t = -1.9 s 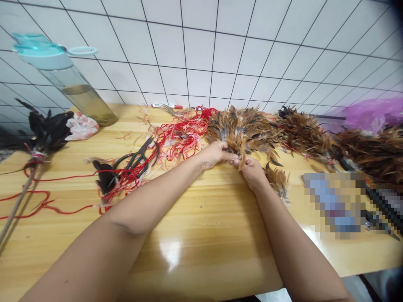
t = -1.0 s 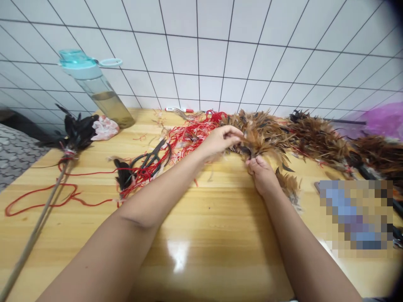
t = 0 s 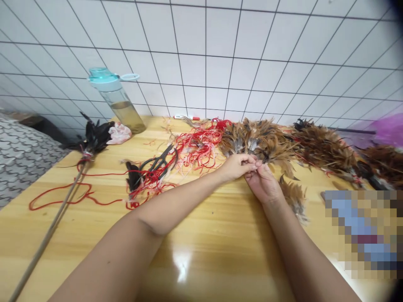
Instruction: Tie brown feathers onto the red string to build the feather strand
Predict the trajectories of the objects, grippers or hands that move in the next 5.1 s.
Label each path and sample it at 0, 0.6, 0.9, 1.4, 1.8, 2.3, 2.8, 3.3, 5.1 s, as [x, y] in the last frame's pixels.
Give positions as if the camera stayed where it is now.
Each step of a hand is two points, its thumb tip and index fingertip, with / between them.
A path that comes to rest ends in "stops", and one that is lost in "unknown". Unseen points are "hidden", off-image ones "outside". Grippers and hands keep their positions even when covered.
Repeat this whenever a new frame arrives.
small bunch of brown feathers: [267, 151] [267, 151] [261, 153] [259, 152] [258, 152] [255, 152] [253, 152] [256, 151] [243, 158]
left hand: [260, 167]/[256, 167] [220, 154]/[218, 155] [215, 165]/[218, 167] [220, 156]/[222, 156] [216, 149]/[218, 151] [224, 159]/[226, 161] [226, 155]/[226, 159] [227, 148]/[225, 146] [232, 167]/[237, 163]
right hand: [259, 162]/[257, 167] [253, 164]/[254, 166] [249, 166]/[249, 170] [249, 166]/[249, 169] [249, 166]/[251, 170] [249, 167]/[251, 171] [247, 169]/[250, 171] [250, 167]/[251, 171] [245, 169]/[247, 177]

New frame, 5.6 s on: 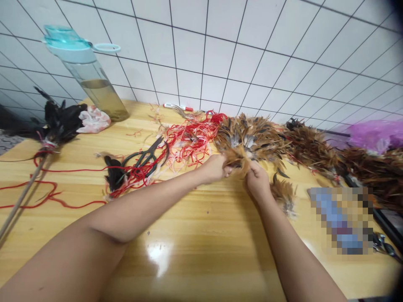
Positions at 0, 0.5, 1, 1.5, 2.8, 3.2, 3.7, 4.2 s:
small bunch of brown feathers: [239, 159] [259, 155] [254, 152] [247, 161] [245, 161] [230, 161] [234, 160] [242, 152]
left hand: [232, 170]/[234, 171] [235, 170]/[232, 169] [235, 168]/[236, 166] [244, 178]/[241, 179] [241, 171]/[237, 175] [236, 165]/[232, 168] [236, 167]/[230, 174] [232, 164]/[232, 167]
right hand: [245, 167]/[245, 174] [256, 161]/[256, 168] [247, 164]/[249, 169] [244, 173]/[241, 175] [243, 174]/[237, 176] [239, 170]/[237, 180] [242, 174]/[239, 179] [248, 166]/[246, 174]

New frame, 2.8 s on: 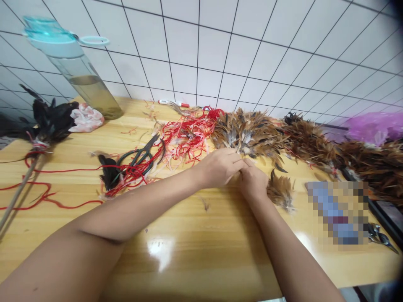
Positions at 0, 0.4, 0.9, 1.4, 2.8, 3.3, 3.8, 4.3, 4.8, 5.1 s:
small bunch of brown feathers: [243, 157] [228, 157] [232, 156] [240, 147] [239, 145] [237, 145] [238, 145] [239, 143] stops
left hand: [239, 167]/[235, 171] [234, 161]/[230, 164] [234, 163]/[229, 171] [230, 160]/[230, 163] [236, 162]/[237, 161] [234, 160]/[238, 165] [232, 162]/[235, 166] [234, 164]/[235, 171] [236, 164]/[233, 163] [240, 161]/[233, 161]
right hand: [241, 170]/[235, 172] [237, 166]/[235, 176] [240, 169]/[237, 175] [246, 162]/[244, 170] [235, 164]/[238, 168] [237, 161]/[239, 171] [236, 162]/[235, 173] [238, 171]/[235, 177] [236, 167]/[236, 175] [235, 166]/[237, 176]

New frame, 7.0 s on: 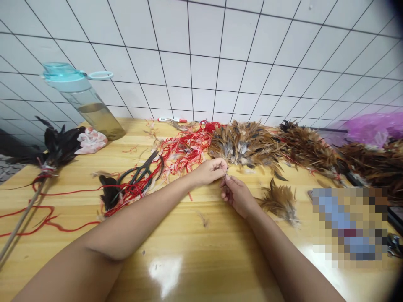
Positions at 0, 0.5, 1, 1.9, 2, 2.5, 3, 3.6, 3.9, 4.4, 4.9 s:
small bunch of brown feathers: [222, 156] [222, 161] [223, 165] [225, 165] [225, 165] [226, 165] [230, 165] stops
left hand: [226, 174]/[225, 173] [223, 177]/[224, 175] [224, 183]/[224, 180] [226, 177]/[225, 175] [225, 177]/[225, 175] [227, 178]/[225, 175] [226, 179]/[227, 175] [227, 176]/[229, 178] [227, 174]/[229, 177] [227, 176]/[229, 176] [228, 178]/[231, 178]
right hand: [223, 175]/[224, 184] [228, 175]/[228, 172] [226, 177]/[227, 178] [227, 180]/[227, 181] [225, 180]/[227, 180] [229, 177]/[227, 174] [229, 179]/[227, 180] [228, 175]/[228, 175] [228, 176]/[228, 174] [228, 176]/[229, 174] [230, 176]/[230, 178]

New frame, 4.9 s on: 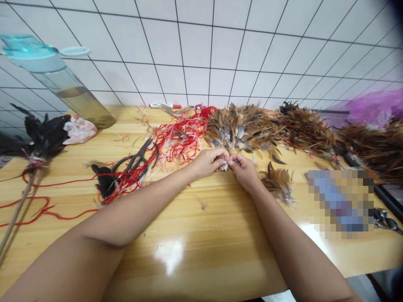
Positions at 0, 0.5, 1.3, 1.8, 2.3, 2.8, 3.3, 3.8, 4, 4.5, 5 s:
small bunch of brown feathers: [229, 150] [229, 150] [230, 150] [232, 149] [230, 147] [230, 147] [230, 146] [229, 149] [229, 149] [230, 148] [238, 150]
left hand: [225, 162]/[228, 163] [227, 162]/[226, 162] [226, 162]/[225, 162] [226, 162]/[225, 161] [223, 155]/[221, 155] [227, 154]/[220, 153] [222, 158]/[221, 159] [226, 154]/[220, 154] [227, 155]/[220, 154] [224, 157]/[221, 156] [227, 161]/[227, 158]
right hand: [228, 161]/[228, 163] [231, 162]/[230, 163] [231, 160]/[235, 162] [234, 157]/[237, 159] unknown

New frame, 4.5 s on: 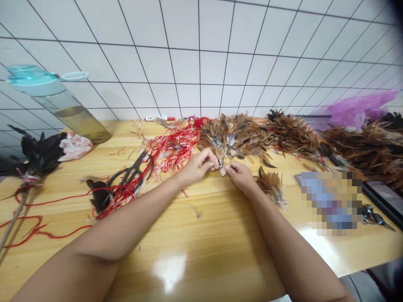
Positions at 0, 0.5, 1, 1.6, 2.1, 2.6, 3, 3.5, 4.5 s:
small bunch of brown feathers: [222, 155] [229, 156] [317, 160] [286, 185] stops
left hand: [216, 164]/[213, 164] [219, 168]/[219, 165] [211, 163]/[213, 162] [211, 167]/[214, 167] [212, 157]/[215, 157] [194, 209]/[195, 211] [201, 164]/[203, 166] [210, 167]/[210, 171] [219, 162]/[220, 164]
right hand: [224, 167]/[224, 174] [223, 169]/[228, 175] [305, 181]/[324, 195] [288, 197]/[292, 196] [285, 195]/[285, 194] [215, 188]/[215, 192] [211, 175]/[212, 172] [213, 173]/[214, 172] [221, 166]/[220, 171]

